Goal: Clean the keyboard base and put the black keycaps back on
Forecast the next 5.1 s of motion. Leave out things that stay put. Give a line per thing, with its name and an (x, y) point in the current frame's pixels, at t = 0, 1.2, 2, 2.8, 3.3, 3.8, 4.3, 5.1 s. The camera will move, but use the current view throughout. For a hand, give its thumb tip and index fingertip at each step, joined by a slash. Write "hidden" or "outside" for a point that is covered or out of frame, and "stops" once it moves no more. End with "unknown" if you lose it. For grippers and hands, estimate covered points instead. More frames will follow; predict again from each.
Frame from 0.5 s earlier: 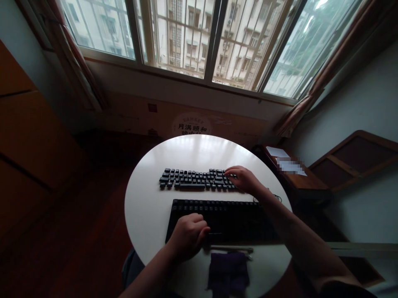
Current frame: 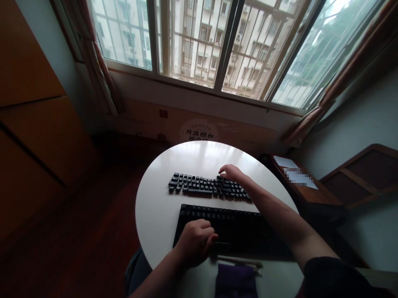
black keycap: (219, 176) (240, 209) (238, 212) hidden hidden hidden hidden hidden
left hand: (216, 235)/(206, 245) (213, 230)/(204, 242) (211, 227)/(203, 240) (213, 229)/(204, 241) (212, 228)/(203, 240) stops
right hand: (221, 175)/(219, 175) (243, 213)/(238, 212) (241, 219)/(237, 218) (237, 226)/(235, 215) (241, 230)/(237, 218) (240, 211)/(235, 207) (225, 175)/(222, 174) (231, 178)/(228, 176)

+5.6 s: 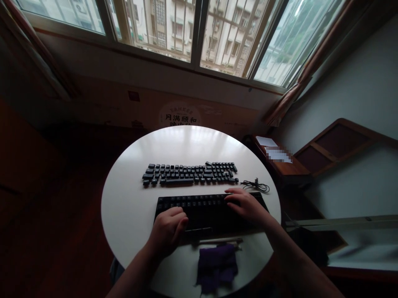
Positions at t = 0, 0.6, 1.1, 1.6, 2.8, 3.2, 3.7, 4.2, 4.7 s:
left hand: (185, 219)/(178, 232) (185, 218)/(178, 232) (185, 217)/(178, 232) (185, 218)/(178, 233) (192, 214)/(192, 209) (193, 216)/(187, 196) (191, 217)/(187, 197) (184, 214)/(180, 194) (204, 204)/(205, 195)
right hand: (230, 204)/(225, 201) (231, 202)/(226, 199) (229, 203)/(224, 201) (228, 202)/(225, 203) (215, 219)/(210, 204) (207, 221)/(208, 195) (203, 222)/(203, 197) (221, 210)/(221, 191) (210, 200)/(206, 184)

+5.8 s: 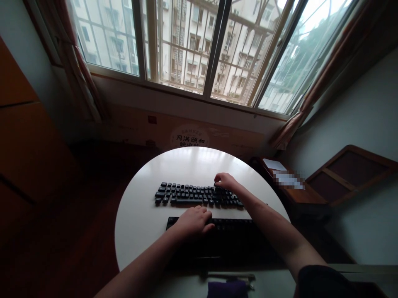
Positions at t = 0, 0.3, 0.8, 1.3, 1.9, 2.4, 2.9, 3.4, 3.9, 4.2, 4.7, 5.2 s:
black keycap: (216, 183) (214, 177) (246, 204) (251, 204) (250, 210) (250, 213) (245, 222) (243, 223) hidden hidden hidden hidden
left hand: (213, 227)/(208, 222) (213, 226)/(208, 221) (215, 224)/(209, 221) (215, 226)/(211, 223) (223, 221)/(213, 217) (222, 221)/(213, 218) (223, 221)/(213, 217) (224, 221)/(214, 215) (223, 221)/(214, 216) (224, 222)/(217, 215) (239, 236)/(237, 227) (237, 241)/(241, 226)
right hand: (217, 184)/(215, 182) (215, 179)/(211, 175) (247, 208)/(243, 201) (249, 210)/(246, 202) (252, 214)/(249, 207) (251, 217)/(248, 211) (246, 228)/(242, 224) (244, 229)/(240, 229) (241, 232)/(239, 231) (253, 219)/(253, 228) (263, 213)/(260, 222) (250, 188)/(247, 186)

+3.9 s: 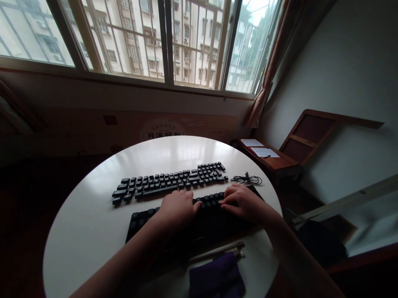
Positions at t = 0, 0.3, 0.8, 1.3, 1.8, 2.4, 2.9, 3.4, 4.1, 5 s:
black keycap: hidden hidden hidden hidden (199, 167) (197, 166) (220, 184) (228, 194) (228, 194) hidden
left hand: (200, 203)/(191, 201) (201, 203)/(194, 199) (219, 212)/(217, 204) (219, 218)/(222, 201) (223, 221)/(223, 202) stops
right hand: (222, 208)/(220, 207) (230, 188)/(233, 199) (239, 179)/(239, 191) (223, 160)/(220, 158) (203, 163)/(200, 163) (199, 167)/(196, 167) (224, 187)/(219, 185) (233, 199)/(227, 198) (233, 204)/(226, 197) (206, 163)/(203, 161)

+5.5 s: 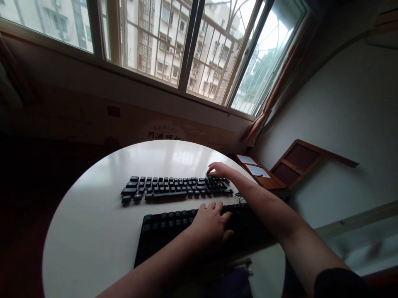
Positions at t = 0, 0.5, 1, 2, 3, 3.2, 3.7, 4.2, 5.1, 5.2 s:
black keycap: (208, 174) (230, 186) (243, 205) (242, 206) hidden hidden hidden hidden hidden hidden
black keycap: hidden hidden hidden hidden hidden hidden (212, 176) (212, 174) (249, 208) (248, 208)
right hand: (210, 175)/(207, 174) (232, 189)/(228, 188) (247, 211)/(241, 210) (246, 212)/(239, 212) (241, 204)/(236, 202) (228, 181)/(224, 180) (215, 175)/(211, 172) (212, 174)/(210, 174) (252, 213)/(247, 210) (251, 211)/(245, 209)

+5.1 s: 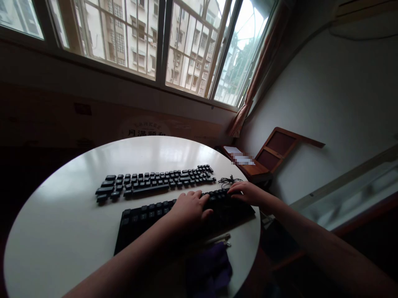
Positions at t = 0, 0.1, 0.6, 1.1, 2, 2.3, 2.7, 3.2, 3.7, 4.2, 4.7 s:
black keycap: hidden hidden hidden hidden hidden hidden (199, 168) (199, 168) (198, 167) (208, 159) (232, 191)
right hand: (232, 197)/(227, 195) (231, 196)/(225, 195) (229, 197)/(224, 197) (229, 207)/(224, 193) (219, 214)/(215, 193) (213, 174)/(208, 166) (205, 164)/(203, 163) (201, 167)/(199, 165) (200, 169)/(198, 168) (209, 162)/(206, 161) (234, 194)/(230, 193)

